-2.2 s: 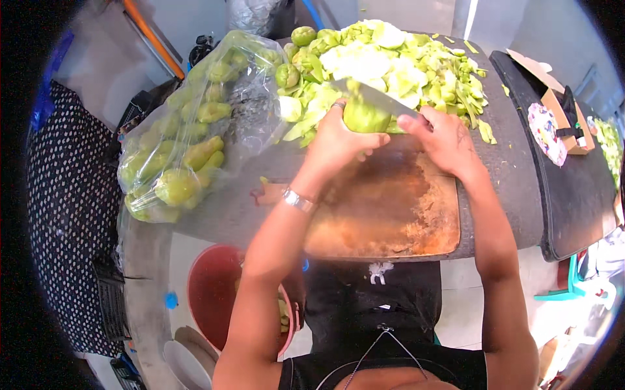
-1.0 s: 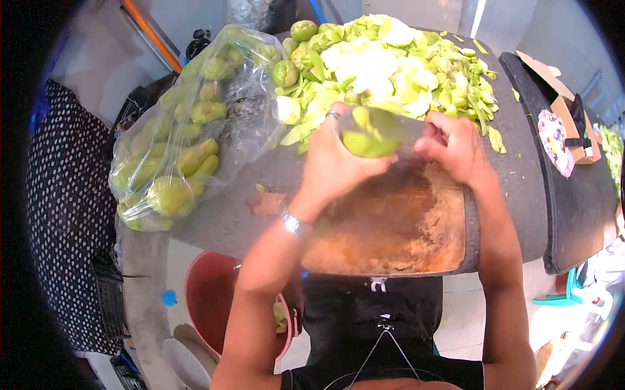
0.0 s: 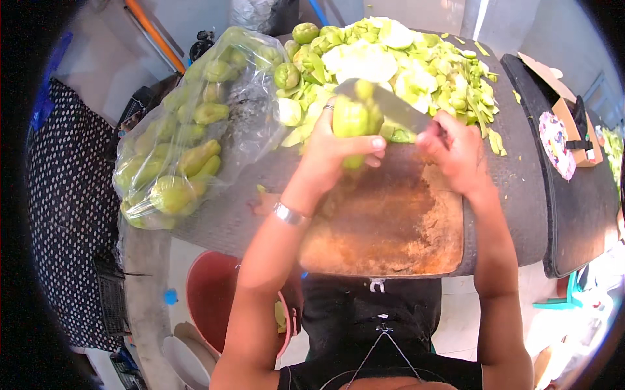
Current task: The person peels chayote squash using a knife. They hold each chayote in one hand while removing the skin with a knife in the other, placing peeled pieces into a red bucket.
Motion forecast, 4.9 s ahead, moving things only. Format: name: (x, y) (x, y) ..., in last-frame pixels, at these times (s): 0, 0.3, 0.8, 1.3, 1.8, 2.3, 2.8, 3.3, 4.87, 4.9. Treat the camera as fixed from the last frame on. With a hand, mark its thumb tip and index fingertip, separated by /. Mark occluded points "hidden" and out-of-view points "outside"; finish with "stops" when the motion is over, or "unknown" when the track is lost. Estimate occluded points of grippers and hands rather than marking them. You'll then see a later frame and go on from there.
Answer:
green chayote squash: (356, 123) (372, 124) (370, 127) (327, 125) (366, 110) (378, 125) (377, 123) (379, 124) (367, 124) (367, 124)
large kitchen knife: (396, 109) (358, 158) (408, 98) (427, 81) (367, 128) (357, 152) (357, 159) (375, 145) (359, 150) (363, 139)
left hand: (381, 142)/(374, 107) (384, 145)/(362, 98) (387, 152)/(360, 100) (311, 94)/(345, 94) (347, 91)/(375, 92) (362, 103)/(393, 104) (357, 98)/(388, 99) (355, 102)/(387, 100) (348, 101)/(379, 100) (348, 100)/(377, 100)
right hand: (414, 131)/(439, 145) (369, 181)/(411, 158) (417, 122)/(445, 135) (440, 96)/(444, 138) (385, 151)/(416, 137) (371, 176)/(406, 148) (375, 178)/(410, 153) (391, 169)/(419, 144) (372, 172)/(409, 150) (375, 167)/(411, 146)

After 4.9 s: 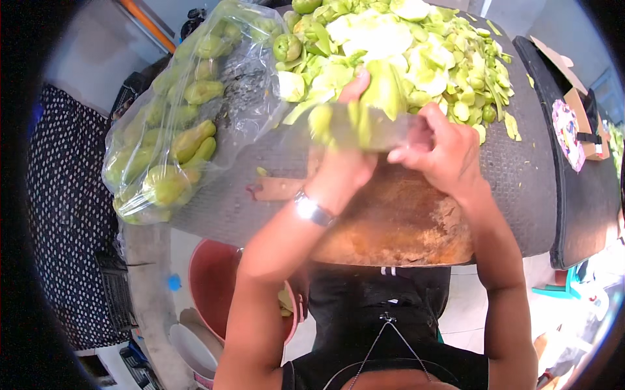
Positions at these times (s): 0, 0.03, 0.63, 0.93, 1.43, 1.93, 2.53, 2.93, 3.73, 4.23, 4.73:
green chayote squash: (381, 100) (381, 100) (383, 112) (380, 102) (372, 101) (363, 93) (371, 100) (375, 94) (380, 96) (375, 102) (380, 107)
large kitchen knife: (371, 129) (376, 117) (397, 92) (445, 64) (358, 127) (372, 116) (354, 138) (366, 142) (370, 128) (385, 111) (449, 64)
left hand: (360, 74)/(393, 74) (359, 74)/(391, 74) (344, 75)/(390, 77) (353, 67)/(398, 73) (341, 70)/(378, 74) (335, 67)/(358, 64) (341, 69)/(368, 69) (350, 68)/(376, 68) (356, 76)/(381, 74) (346, 71)/(364, 70) (356, 70)/(392, 75)
right hand: (387, 154)/(426, 130) (390, 149)/(428, 126) (409, 131)/(438, 120) (453, 83)/(461, 108) (380, 156)/(417, 132) (393, 137)/(427, 118) (375, 160)/(417, 136) (388, 162)/(422, 132) (388, 148)/(425, 132) (403, 139)/(436, 125) (462, 88)/(467, 122)

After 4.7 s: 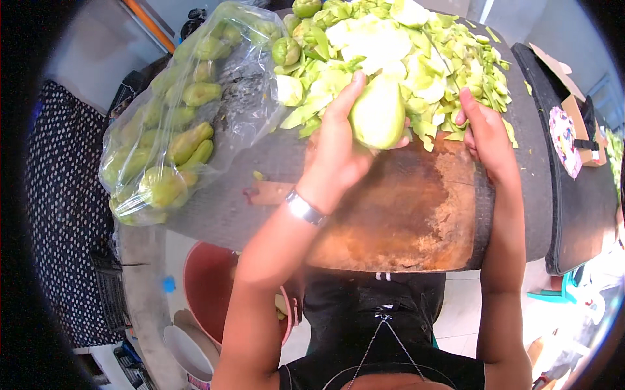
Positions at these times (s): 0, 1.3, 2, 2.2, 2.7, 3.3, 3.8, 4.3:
large kitchen knife: (448, 70) (366, 145) (406, 92) (356, 150) (417, 79) (355, 152) (378, 123) (401, 94)
left hand: (354, 75)/(390, 81) (360, 79)/(390, 79) (359, 83)/(394, 89) (350, 81)/(388, 85) (350, 77)/(387, 80) (349, 77)/(384, 76) (345, 77)/(380, 78) (335, 68)/(375, 73)
right hand: (460, 95)/(464, 128) (385, 167)/(426, 146) (416, 127)/(444, 123) (376, 175)/(415, 146) (423, 115)/(444, 120) (375, 175)/(420, 152) (398, 150)/(431, 136) (415, 124)/(441, 137)

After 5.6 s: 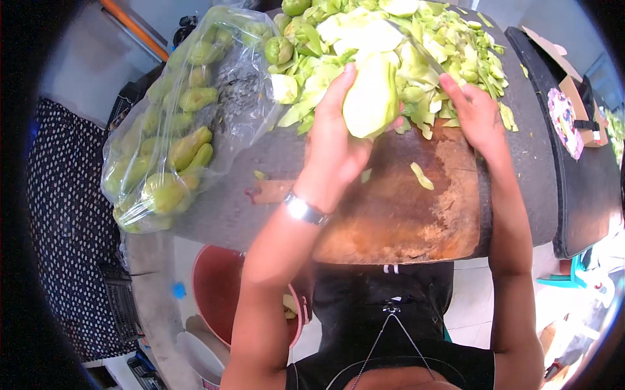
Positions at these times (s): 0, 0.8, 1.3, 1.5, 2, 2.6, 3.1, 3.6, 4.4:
green chayote squash: (371, 96) (369, 90) (367, 94) (362, 94) (374, 100) (370, 110) (365, 102) (367, 98) (361, 105)
large kitchen knife: (428, 58) (362, 120) (429, 58) (428, 55) (354, 131) (383, 94) (377, 93) (357, 127) (389, 85)
left hand: (349, 67)/(379, 67) (340, 70)/(371, 69) (340, 65)/(378, 68) (337, 65)/(369, 66) (354, 75)/(383, 75) (337, 73)/(376, 71) (338, 73)/(370, 77) (342, 75)/(376, 71) (332, 75)/(367, 66)
right hand: (438, 83)/(459, 105) (384, 150)/(420, 126) (431, 88)/(454, 106) (440, 85)/(458, 111) (374, 158)/(412, 129) (400, 131)/(431, 119) (397, 126)/(425, 126) (378, 157)/(419, 131) (405, 122)/(434, 114)

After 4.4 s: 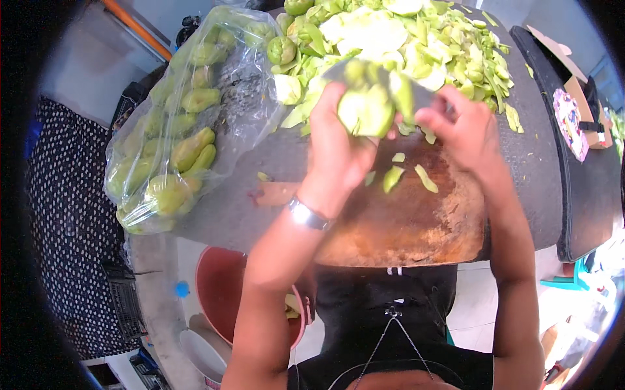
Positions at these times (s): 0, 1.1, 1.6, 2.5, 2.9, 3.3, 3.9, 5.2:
green chayote squash: (366, 106) (371, 110) (368, 94) (374, 89) (381, 94) (367, 100) (370, 94) (377, 111)
large kitchen knife: (394, 86) (400, 91) (444, 56) (375, 115) (376, 127) (399, 87) (365, 132) (407, 91)
left hand: (337, 75)/(372, 67) (343, 81)/(370, 68) (340, 66)/(379, 66) (340, 66)/(384, 73) (351, 69)/(385, 74) (329, 68)/(371, 70) (346, 74)/(377, 77) (344, 70)/(376, 71)
right hand: (411, 124)/(440, 116) (419, 115)/(446, 114) (455, 80)/(470, 107) (396, 151)/(431, 129) (410, 138)/(438, 123) (419, 108)/(443, 124) (389, 158)/(427, 136) (418, 125)/(445, 115)

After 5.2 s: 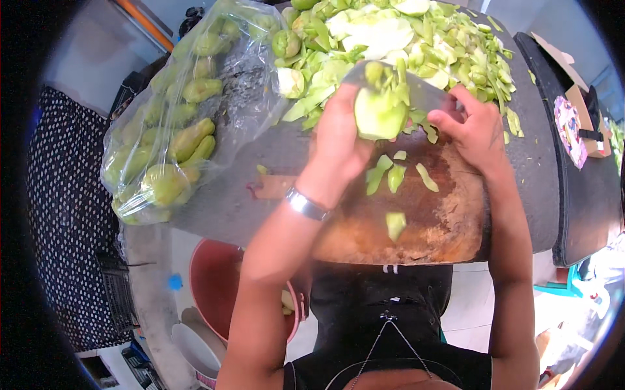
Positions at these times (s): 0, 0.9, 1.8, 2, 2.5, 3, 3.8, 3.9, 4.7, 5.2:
green chayote squash: (380, 108) (384, 95) (340, 80) (346, 81) (395, 101) (410, 126) (386, 116) (424, 146) (322, 71) (326, 73)
large kitchen knife: (410, 90) (379, 127) (497, 81) (467, 71) (468, 93) (465, 107) (479, 131) (480, 135) (428, 241) (418, 138)
small bunch of green peel scraps: (397, 187) (397, 187) (397, 187) (397, 187) (397, 187) (397, 187) (397, 187) (397, 187) (397, 187) (396, 126)
left hand: (349, 66)/(380, 69) (359, 76)/(387, 81) (316, 58)/(341, 57) (321, 54)/(344, 54) (405, 102)/(397, 59) (422, 141)/(429, 83) (394, 118)/(410, 83) (436, 169)/(446, 110) (312, 51)/(331, 45) (317, 54)/(335, 49)
right hand: (419, 124)/(446, 115) (406, 141)/(439, 127) (510, 117)/(521, 126) (487, 93)/(509, 106) (490, 118)/(511, 136) (485, 132)/(503, 148) (501, 161)/(514, 178) (499, 162)/(512, 180) (454, 237)/(477, 229) (445, 143)/(464, 134)

